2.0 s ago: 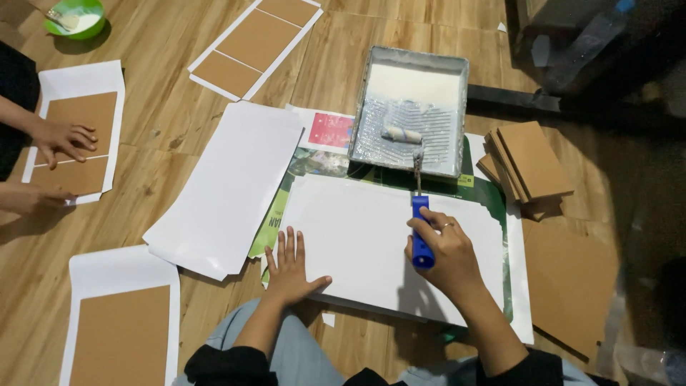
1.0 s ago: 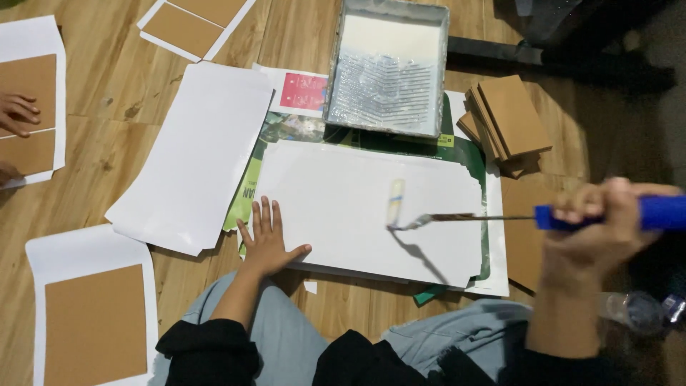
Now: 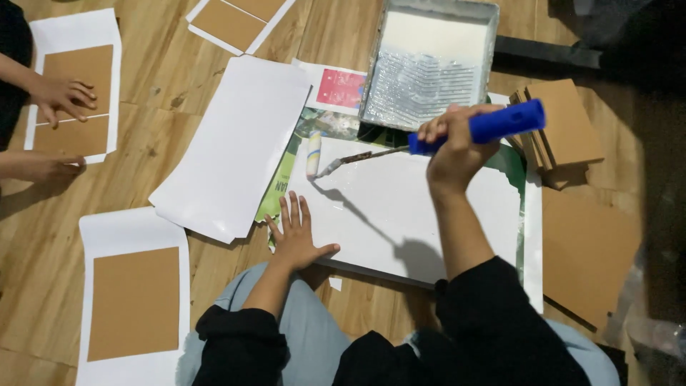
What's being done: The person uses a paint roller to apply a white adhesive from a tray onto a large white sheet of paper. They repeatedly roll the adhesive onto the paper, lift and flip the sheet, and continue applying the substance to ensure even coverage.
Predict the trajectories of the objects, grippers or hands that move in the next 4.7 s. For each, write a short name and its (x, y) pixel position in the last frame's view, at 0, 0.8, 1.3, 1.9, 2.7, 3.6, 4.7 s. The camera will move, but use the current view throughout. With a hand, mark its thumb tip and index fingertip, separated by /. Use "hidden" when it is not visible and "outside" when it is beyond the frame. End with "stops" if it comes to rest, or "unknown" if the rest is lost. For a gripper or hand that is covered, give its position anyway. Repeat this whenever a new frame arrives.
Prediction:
paint roller with blue handle: (413, 146) (623, 232) (673, 257) (646, 338) (659, 367) outside (497, 323)
left hand: (343, 246)/(302, 198) (337, 246)/(298, 194) (334, 245)/(296, 192) (334, 245)/(297, 193) (335, 247)/(297, 194) (336, 249)/(298, 195) (319, 229)/(298, 197)
right hand: (455, 109)/(473, 113) outside outside outside outside outside (542, 309)/(560, 331)

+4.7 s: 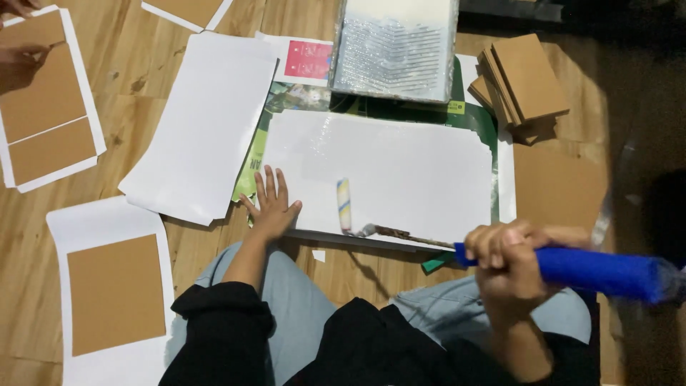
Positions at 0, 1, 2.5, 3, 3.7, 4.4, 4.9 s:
paint roller with blue handle: (472, 254) (427, 224) (355, 184) (351, 173) (350, 157) (326, 141) (366, 118)
left hand: (301, 199)/(278, 169) (225, 190)/(251, 187) (198, 189)/(222, 175) (200, 190)/(224, 176) (184, 206)/(211, 182) (187, 200)/(217, 177) (211, 188)/(247, 176)
right hand: (511, 235)/(528, 251) (464, 201)/(475, 218) (375, 147)/(398, 149) (372, 129)/(395, 130) (367, 119)/(392, 119) (351, 97)/(369, 103) (392, 68)/(409, 82)

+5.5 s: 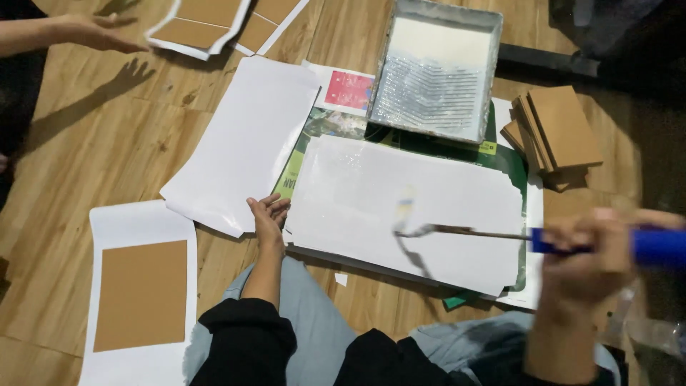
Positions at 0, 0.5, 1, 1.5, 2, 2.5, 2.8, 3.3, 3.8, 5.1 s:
paint roller with blue handle: (533, 239) (507, 288) (583, 317) (628, 283) (386, 154) (384, 142) (401, 142) (655, 225) outside (571, 313)
left hand: (246, 201)/(280, 195) (250, 201)/(282, 195) (253, 202)/(283, 197) (255, 199)/(280, 197) (236, 205)/(256, 198) (235, 206)/(255, 196) (247, 199)/(268, 193) (262, 198)/(279, 196) (265, 199)/(280, 198) (268, 200)/(283, 199)
right hand: (603, 216)/(616, 234) (545, 272)/(573, 280) (659, 309)/(654, 328) outside (415, 120)/(432, 125) (423, 103)/(431, 117) (437, 111)/(449, 122) outside outside (623, 305)/(657, 321)

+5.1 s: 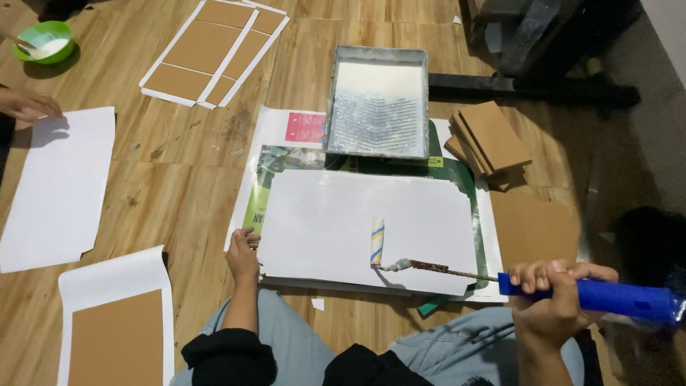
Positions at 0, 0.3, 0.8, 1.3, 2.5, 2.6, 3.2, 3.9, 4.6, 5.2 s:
paint roller with blue handle: (506, 283) (505, 282) (463, 278) (467, 277) (433, 144) (433, 157) (460, 144) (463, 188) (460, 183) (460, 183)
large white paper sheet: (368, 229) (368, 229) (368, 229) (368, 229) (368, 229) (368, 229) (378, 229) (381, 229) (363, 230) (367, 231)
left hand: (238, 234)/(254, 231) (237, 233)/(253, 231) (236, 232)/(252, 230) (239, 234)/(251, 232) (265, 232)/(254, 222) (267, 230)/(250, 219) (288, 222)/(287, 223) (298, 196)/(294, 200) (273, 200)/(274, 201) (280, 202)/(265, 183)
right hand: (543, 267)/(568, 274) (544, 269)/(571, 275) (552, 274)/(565, 284) (576, 262)/(575, 283) (475, 109)/(490, 110) (480, 124)/(490, 133) (542, 156)/(518, 158) (522, 233)/(517, 233) (464, 229)/(471, 225) (460, 235)/(463, 216)

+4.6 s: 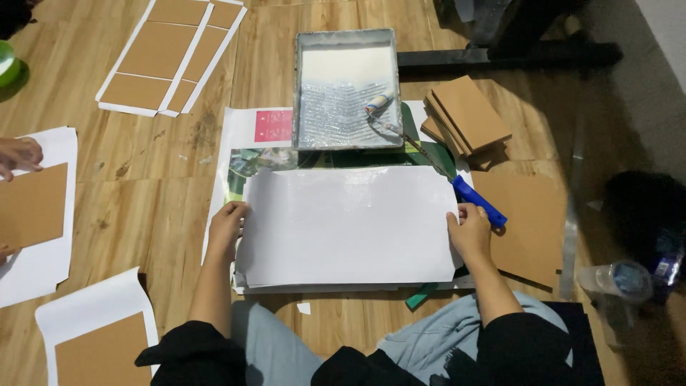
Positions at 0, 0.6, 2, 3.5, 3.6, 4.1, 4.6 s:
large white paper sheet: (348, 226) (351, 228) (362, 231) (169, 205) stops
left hand: (249, 209)/(251, 209) (257, 209)/(239, 191) (257, 223)/(248, 227) (175, 245)/(127, 265) (230, 241)/(188, 237) (270, 253)/(248, 233) (263, 241)/(248, 229)
right hand: (451, 215)/(458, 209) (445, 223)/(447, 203) (461, 226)/(466, 205) (441, 226)/(447, 216) (441, 225)/(445, 216) (492, 200)/(483, 210) (515, 193)/(502, 204)

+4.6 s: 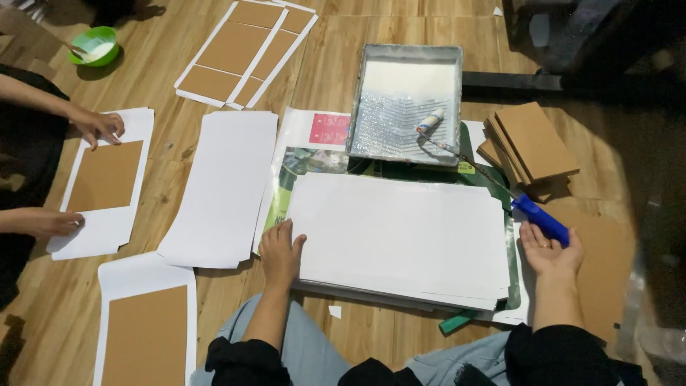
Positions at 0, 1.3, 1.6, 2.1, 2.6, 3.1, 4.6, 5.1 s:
paint roller with blue handle: (506, 193) (480, 144) (404, 132) (404, 167) (417, 168) (418, 175) (511, 214) (438, 206)
large white paper sheet: (397, 235) (388, 237) (388, 237) (388, 237) (397, 231) (379, 232) stops
left hand: (302, 236)/(290, 222) (296, 234)/(289, 214) (299, 236)/(291, 217) (296, 239)/(293, 219) (297, 243)/(289, 220) (287, 242)/(281, 230) (311, 258)/(301, 223) (303, 242)/(300, 223)
right hand: (573, 228)/(554, 239) (485, 200)/(491, 180) (402, 173)/(399, 163) (414, 207)/(413, 198) (417, 201)/(417, 191) (431, 218)/(428, 212) outside (508, 209)/(532, 214)

